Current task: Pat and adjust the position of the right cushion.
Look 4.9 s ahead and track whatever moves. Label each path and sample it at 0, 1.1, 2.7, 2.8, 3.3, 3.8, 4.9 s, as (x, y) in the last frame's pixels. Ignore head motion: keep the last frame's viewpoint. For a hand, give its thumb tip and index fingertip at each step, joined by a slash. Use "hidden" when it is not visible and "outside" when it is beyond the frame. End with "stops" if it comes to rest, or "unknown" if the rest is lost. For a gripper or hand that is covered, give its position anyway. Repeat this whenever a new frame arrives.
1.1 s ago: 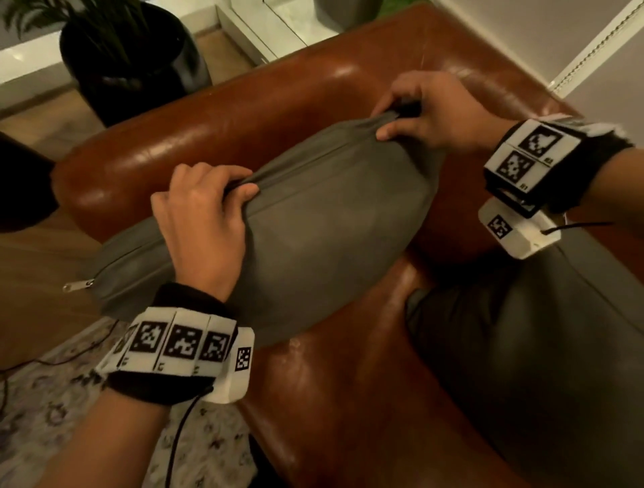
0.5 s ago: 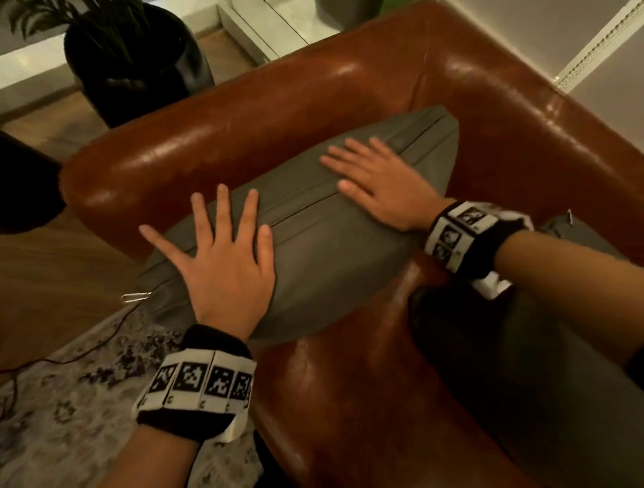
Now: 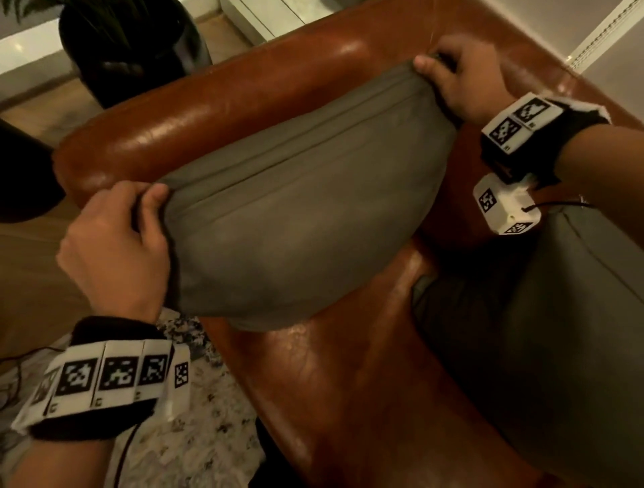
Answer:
grey zippered cushion: (297, 206) (287, 191) (303, 185) (305, 193) (299, 210) (299, 202) (313, 211)
left hand: (155, 180)/(155, 191) (306, 274)/(315, 229) (314, 249)/(310, 200) (278, 178)/(264, 136) (163, 195)/(158, 201) (142, 200)/(142, 219) (165, 204)/(154, 193)
right hand: (417, 57)/(432, 76) (378, 123)/(408, 107) (380, 197)/(400, 172) (318, 138)/(313, 99) (375, 87)/(378, 82) (406, 84)/(412, 82) (428, 72)/(450, 87)

